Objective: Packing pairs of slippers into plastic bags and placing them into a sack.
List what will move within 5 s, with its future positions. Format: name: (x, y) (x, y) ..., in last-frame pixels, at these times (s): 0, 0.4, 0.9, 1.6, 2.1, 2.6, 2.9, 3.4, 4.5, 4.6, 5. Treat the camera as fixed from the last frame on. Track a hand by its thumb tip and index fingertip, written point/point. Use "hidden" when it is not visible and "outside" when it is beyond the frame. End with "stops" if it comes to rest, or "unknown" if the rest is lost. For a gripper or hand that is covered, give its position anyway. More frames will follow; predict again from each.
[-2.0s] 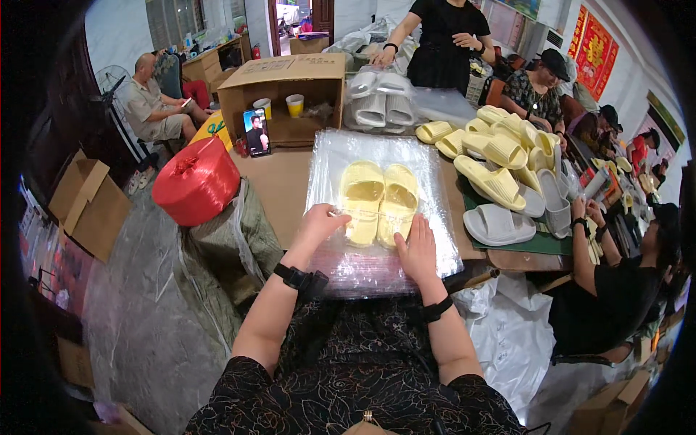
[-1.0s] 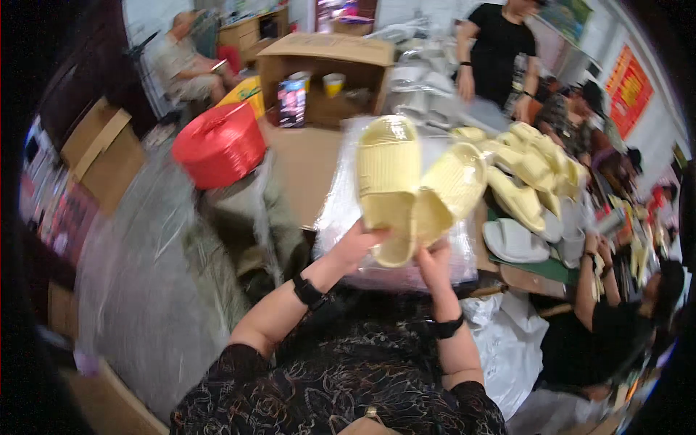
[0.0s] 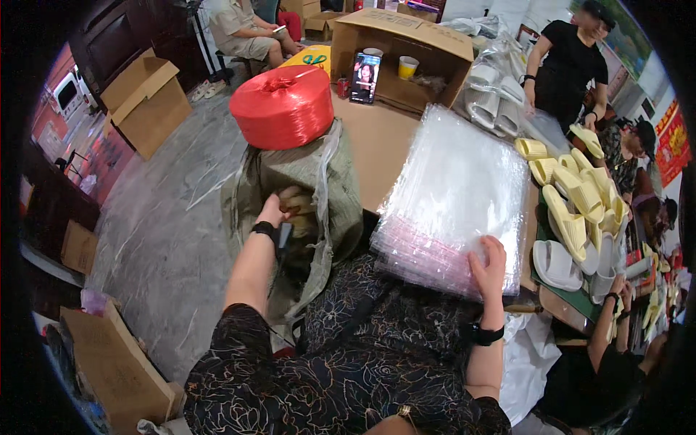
pair of yellow slippers: (572, 211) (572, 211) (572, 211) (564, 210) (572, 170) (472, 189) (462, 213) (461, 211) (464, 203) (463, 204) (504, 214)
left hand: (274, 190)/(285, 194) (290, 226)/(294, 236) (416, 213)/(423, 184) (440, 233)/(443, 206) (443, 233)/(446, 206) (445, 227)/(450, 199) (427, 195)/(449, 200) (448, 233)/(452, 210) (440, 237)/(449, 211) (442, 238)/(449, 213) (435, 257)/(446, 211)
right hand: (472, 256)/(484, 239) (468, 256)/(481, 241) (459, 251)/(474, 237) (573, 224)/(577, 230) (595, 197)/(592, 196) (540, 169)/(531, 172) (504, 188)/(500, 186) (450, 208)/(465, 204) (461, 203)/(470, 207) (459, 191)/(471, 199) (514, 209)/(514, 213)

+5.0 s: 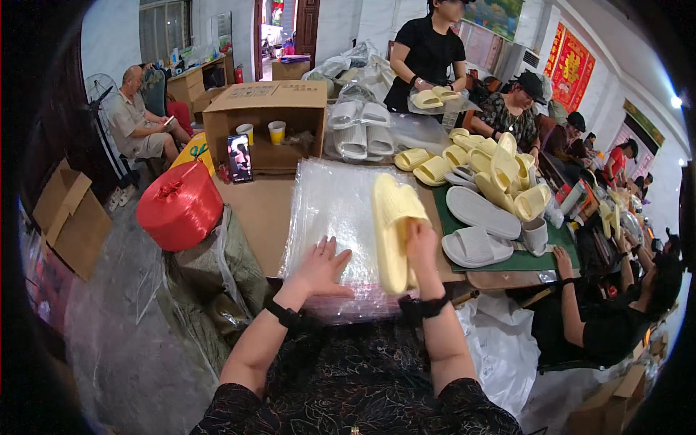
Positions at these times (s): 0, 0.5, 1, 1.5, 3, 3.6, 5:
pair of yellow slippers: (398, 231) (479, 299) (450, 305) (428, 311) (354, 230) stops
clear plastic bag: hidden (361, 229) (359, 233) (357, 230) (317, 245) (359, 238) (355, 224)
left hand: (352, 293)/(347, 250) (368, 282)/(367, 254) (355, 274)/(357, 260) (356, 262)/(359, 255) outside (307, 284)/(332, 266) (341, 267)/(341, 242)
right hand: (408, 222)/(412, 225) (481, 294)/(478, 284) (458, 298)/(456, 288) (441, 303)/(439, 298) (417, 288)/(417, 281) (441, 279)/(434, 256) (406, 263)/(412, 257)

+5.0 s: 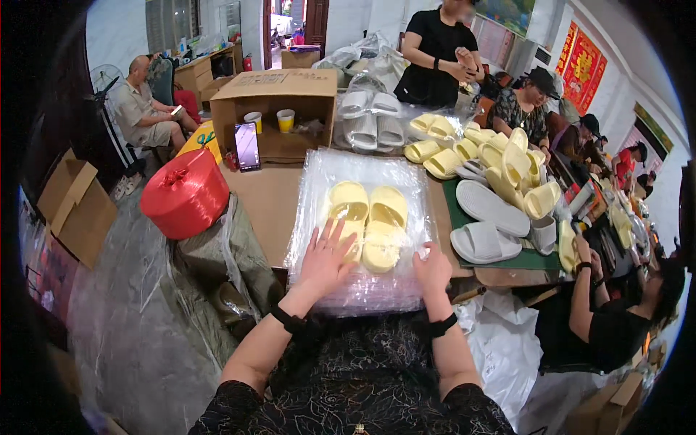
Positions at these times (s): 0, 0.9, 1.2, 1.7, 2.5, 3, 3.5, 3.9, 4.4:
pair of yellow slippers: (365, 225) (365, 223) (367, 220) (387, 220) (349, 235) (185, 309) (237, 290) hidden hidden
clear plastic bag: (364, 215) (364, 212) (366, 211) (392, 211) (354, 226) (187, 309) (239, 290) hidden hidden
left hand: (349, 259)/(350, 233) (357, 243)/(332, 225) (358, 240)/(336, 227) (361, 254)/(356, 230) (330, 288)/(331, 258) (171, 333)/(169, 315) (231, 295)/(230, 287) (233, 310)/(230, 304) (308, 261)/(306, 247)
right hand: (414, 257)/(421, 251) (383, 255)/(408, 234) (385, 255)/(408, 234) (413, 251)/(419, 237) (373, 275)/(386, 252) (395, 264)/(398, 255) (389, 267)/(389, 261) (391, 272)/(395, 265) (429, 248)/(437, 239)

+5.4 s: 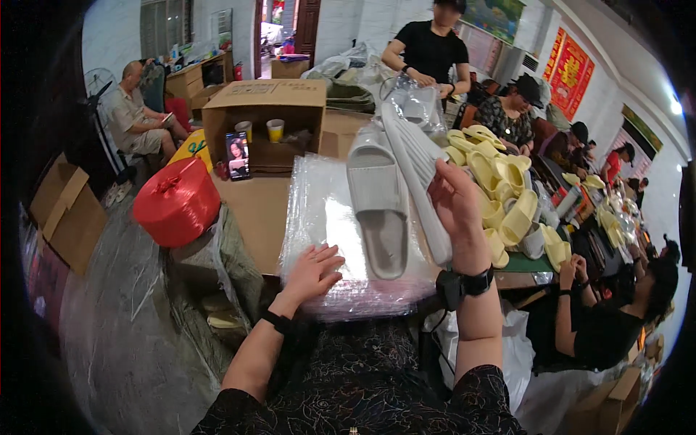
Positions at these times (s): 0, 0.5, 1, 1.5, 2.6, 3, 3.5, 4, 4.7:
pair of gray slippers: (397, 190) (337, 231) (332, 246) (343, 241) (447, 270) (441, 295) (389, 302) (370, 290) (355, 255)
left hand: (338, 277)/(338, 260) (334, 278)/(333, 255) (335, 277)/(333, 254) (336, 277)/(336, 257) (343, 277)/(341, 258) (342, 264)/(343, 258) (357, 262)/(366, 252) (347, 260)/(358, 250) (359, 283)/(375, 281)
right hand: (438, 160)/(433, 161) (324, 222)/(329, 214) (333, 246)/(349, 234) (347, 226)/(358, 234) (456, 270)/(451, 276) (451, 297)/(447, 297) (394, 299)/(407, 301) (369, 285)/(381, 288) (352, 258)/(356, 256)

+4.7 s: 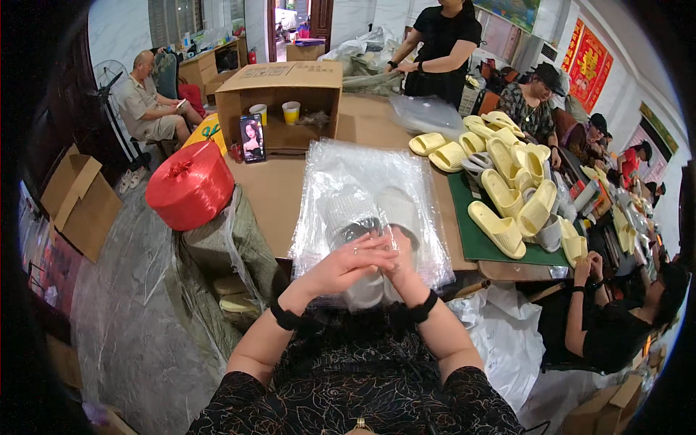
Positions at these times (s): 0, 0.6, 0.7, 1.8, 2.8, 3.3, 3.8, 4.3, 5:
pair of gray slippers: (372, 239) (371, 214) (368, 208) (379, 218) (379, 218) (379, 218) (379, 210) (393, 206) (248, 260)
clear plastic bag: (370, 215) (367, 213) (368, 214) (371, 223) (375, 207) (376, 206) (375, 202) (398, 198) (261, 250)
left hand: (375, 269)/(391, 267) (350, 253)/(359, 259) (353, 260)/(362, 266) (311, 278)/(331, 267) (335, 234)/(327, 244) (337, 238)/(327, 241) (355, 234)/(338, 227) (362, 254)/(365, 229) (226, 317)/(229, 286)
right hand: (369, 242)/(373, 240) (367, 204)/(376, 209) (367, 203)/(376, 207) (431, 284)/(424, 273) (433, 252)/(442, 238) (386, 256)/(403, 231) (385, 257)/(408, 231) (410, 263)/(432, 234) (373, 291)/(371, 268)

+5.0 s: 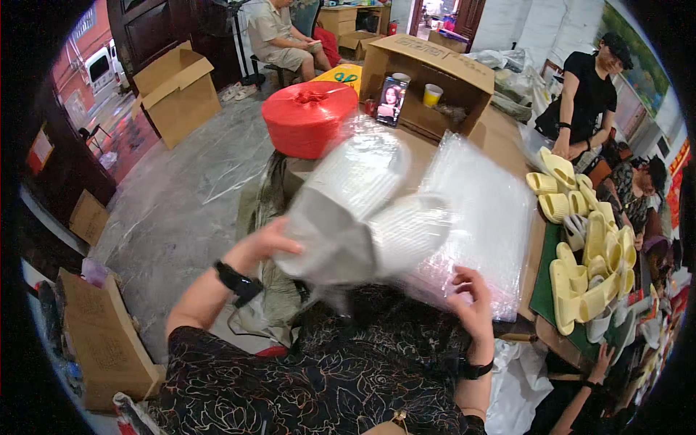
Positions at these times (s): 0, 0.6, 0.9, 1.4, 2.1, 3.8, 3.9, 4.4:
pair of gray slippers: (364, 212) (324, 218) (306, 237) hidden hidden hidden hidden hidden
clear plastic bag: (367, 208) (325, 219) (306, 238) hidden hidden hidden hidden hidden
left hand: (299, 253)/(314, 225) (309, 202)/(314, 206) (305, 245)/(301, 248) (326, 189)/(330, 182) outside (379, 300)/(394, 282) (489, 245)/(501, 229) (437, 245)/(446, 223)
right hand: (448, 296)/(457, 274) (486, 280)/(487, 277) (476, 278)/(477, 274) (472, 279)/(475, 275) (473, 281)/(475, 278) (464, 274)/(466, 271) (466, 276)/(469, 272) (560, 294)/(577, 311)

